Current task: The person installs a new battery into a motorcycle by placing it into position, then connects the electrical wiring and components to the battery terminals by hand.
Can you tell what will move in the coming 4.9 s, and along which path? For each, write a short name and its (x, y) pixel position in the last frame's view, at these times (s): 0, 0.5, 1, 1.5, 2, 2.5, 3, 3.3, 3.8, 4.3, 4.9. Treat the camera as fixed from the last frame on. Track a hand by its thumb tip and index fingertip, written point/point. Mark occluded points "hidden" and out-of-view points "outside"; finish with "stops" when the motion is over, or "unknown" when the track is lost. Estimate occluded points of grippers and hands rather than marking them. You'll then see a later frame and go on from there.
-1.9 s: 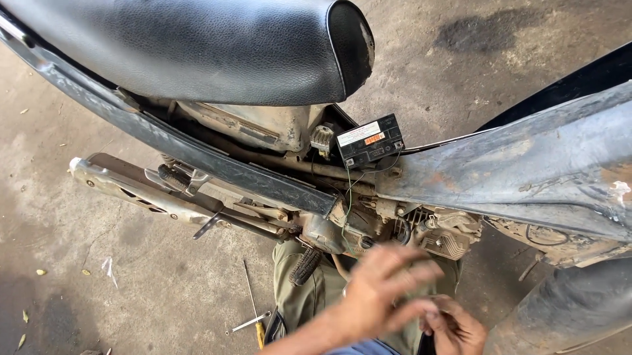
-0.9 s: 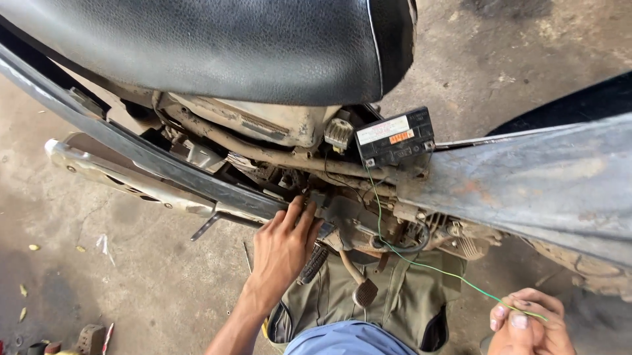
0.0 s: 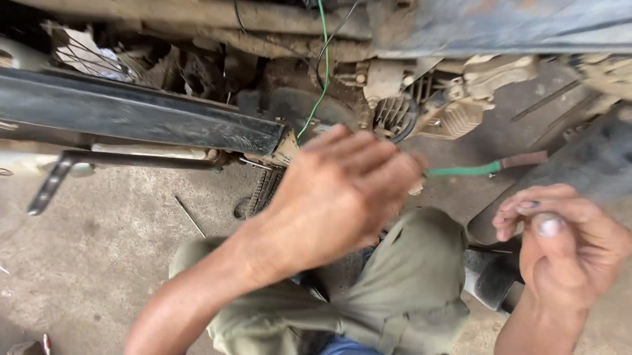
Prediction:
green electrical wire: (308, 123) (305, 208) (297, 150) (297, 216) (293, 236) (289, 234) (286, 226) (266, 214) (282, 156) (310, 109) (313, 138)
small metal bolt: hidden hidden (430, 199) (434, 222) (429, 240) (424, 244) (417, 240) (396, 224) (459, 160) hidden hidden
left hand: (400, 175)/(408, 168) (306, 149)/(314, 121) (365, 220)/(374, 203) (396, 276)/(431, 246) (433, 317)/(437, 256) (431, 299)/(432, 276) (419, 286)/(415, 276) (386, 246)/(390, 234) (457, 193)/(465, 170) (337, 198)/(369, 155) (220, 266)/(216, 243)
right hand: (534, 222)/(526, 209) (328, 203)/(320, 191) (431, 215)/(431, 190) (434, 250)/(438, 202) (427, 247)/(445, 243) (427, 257)/(444, 255) (422, 254)/(427, 237) (403, 244)/(399, 218) (470, 170)/(466, 145) (378, 143)/(365, 128) (336, 95)/(327, 91)

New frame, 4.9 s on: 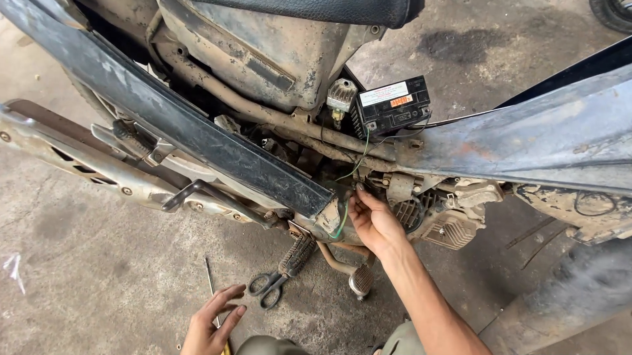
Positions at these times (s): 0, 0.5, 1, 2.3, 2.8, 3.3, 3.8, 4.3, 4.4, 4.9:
green electrical wire: (343, 219) (361, 230) (349, 189) (356, 166) stops
left hand: (245, 312)/(246, 292) (254, 279)/(256, 264) (360, 217)/(356, 202) (355, 192)/(357, 177) (356, 192)/(360, 176) (357, 192)/(360, 178) (356, 190)/(359, 176) (357, 185)/(358, 170) (355, 188)/(354, 171) (351, 188)/(345, 177)
right hand: (363, 192)/(357, 190) (362, 196)/(356, 194) (352, 200)/(343, 194) (358, 192)/(348, 186) (361, 193)/(349, 189) (362, 189)/(353, 187) (358, 193)/(351, 190) (355, 193)/(351, 190) (357, 193)/(353, 191) (360, 195)/(352, 191)

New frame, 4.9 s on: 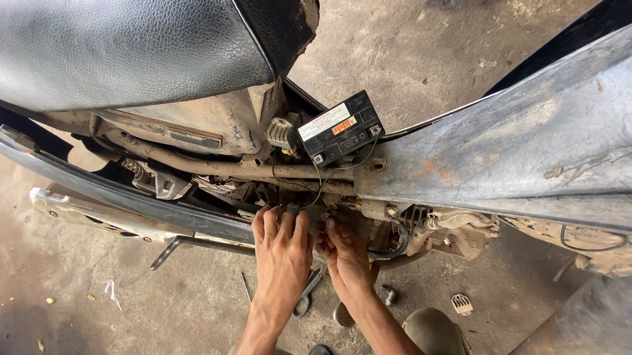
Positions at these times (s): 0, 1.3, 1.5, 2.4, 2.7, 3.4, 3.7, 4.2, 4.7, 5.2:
green electrical wire: (317, 198) (303, 203) (302, 204) (308, 196) stops
left hand: (314, 228)/(305, 218) (313, 242)/(307, 222) (310, 242)/(305, 225) (309, 227)/(307, 217) (306, 225)/(306, 218) (315, 226)/(315, 216) (312, 226)/(317, 220) (303, 230)/(317, 222) (313, 231)/(315, 222) (317, 230)/(314, 224)
right hand: (332, 228)/(325, 223) (364, 159)/(366, 154) (358, 157)/(372, 152) (337, 230)/(331, 220) (337, 224)/(332, 220) (330, 219)/(329, 219) (333, 224)/(330, 223) (327, 219)/(327, 226) (329, 224)/(323, 228) (338, 224)/(327, 225)

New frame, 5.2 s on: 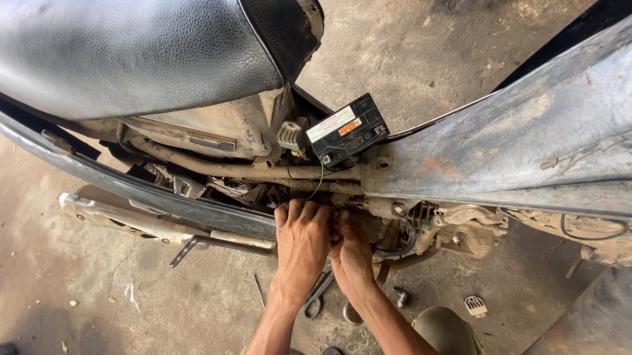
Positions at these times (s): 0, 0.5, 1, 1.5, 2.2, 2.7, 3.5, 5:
green electrical wire: (316, 192) (315, 194) (310, 197) (309, 201) (305, 203) (304, 202) (308, 200) (306, 215)
left hand: (327, 222)/(324, 216) (329, 219)/(325, 218) (323, 224)/(319, 217) (334, 234)/(318, 221) (324, 231)/(317, 234) (323, 230)/(318, 234) (322, 225)/(319, 221) (299, 291)/(299, 279)

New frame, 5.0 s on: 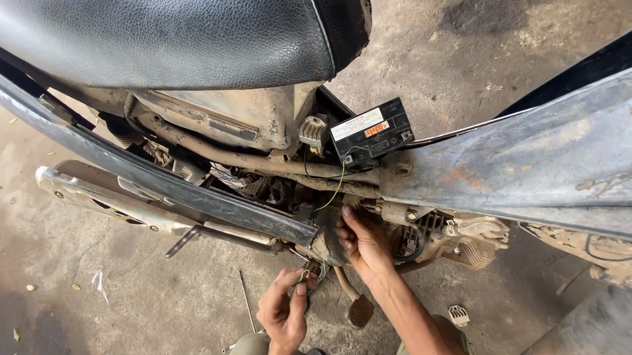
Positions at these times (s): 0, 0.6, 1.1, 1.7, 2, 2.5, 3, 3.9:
green electrical wire: (318, 210) (316, 218) (319, 219) (308, 222) (313, 220) (319, 224) (316, 223) (311, 216)
left hand: (306, 285)/(308, 272) (302, 276)/(303, 265) (302, 265)/(303, 254) (294, 265)/(296, 258) (301, 261)/(300, 253) (313, 256)/(314, 244) (312, 258)/(313, 247) (314, 259)/(316, 252)

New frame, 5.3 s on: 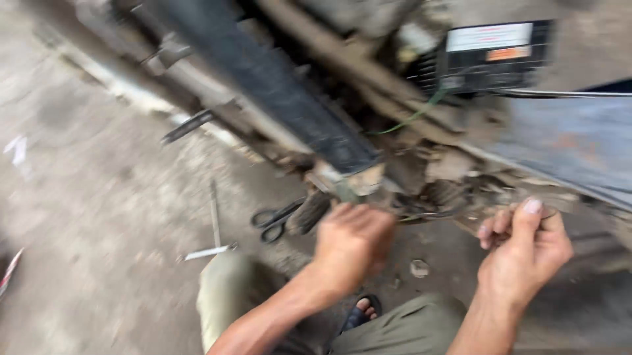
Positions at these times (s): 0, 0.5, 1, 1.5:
green electrical wire: (375, 133) (387, 160) (383, 158) (381, 185)
left hand: (391, 235)/(393, 228) (415, 255)/(415, 245) (418, 254)/(410, 252) (407, 261)/(406, 235)
right hand: (521, 209)/(512, 221) (435, 261)/(441, 256) (443, 256)/(451, 268) (492, 251)/(488, 253)

